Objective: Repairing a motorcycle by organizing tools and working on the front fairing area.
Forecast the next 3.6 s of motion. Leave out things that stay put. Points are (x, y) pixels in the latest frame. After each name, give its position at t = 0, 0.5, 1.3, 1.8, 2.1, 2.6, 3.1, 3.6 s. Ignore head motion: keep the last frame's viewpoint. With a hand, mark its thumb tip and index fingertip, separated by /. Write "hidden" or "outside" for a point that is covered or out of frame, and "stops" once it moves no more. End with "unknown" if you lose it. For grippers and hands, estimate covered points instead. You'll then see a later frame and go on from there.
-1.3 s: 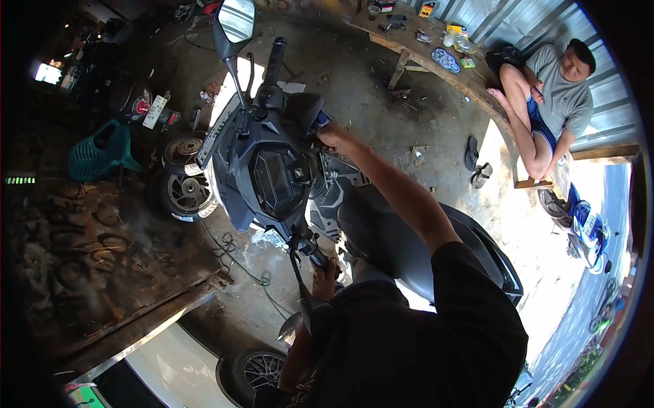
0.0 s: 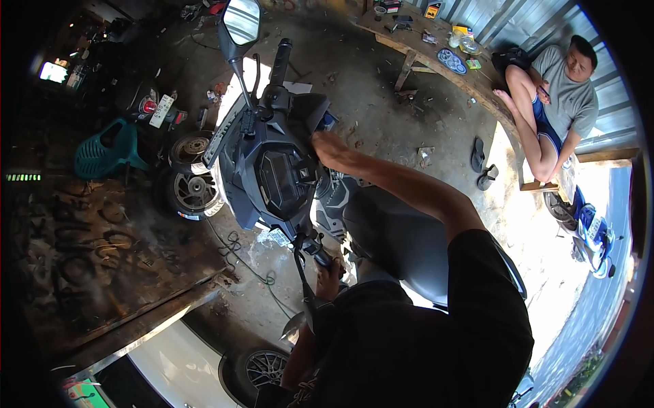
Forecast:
small motorcycle ignition key: hidden (326, 138) (324, 147) (327, 147) (328, 145) (329, 147) (326, 151) (321, 151)
right hand: (317, 146)/(318, 146) (325, 143)/(319, 142) (332, 156)/(324, 147) (327, 149)/(323, 148) (326, 145)/(322, 144) (326, 145)/(325, 146) (324, 149)/(321, 147) (324, 151)/(325, 148)

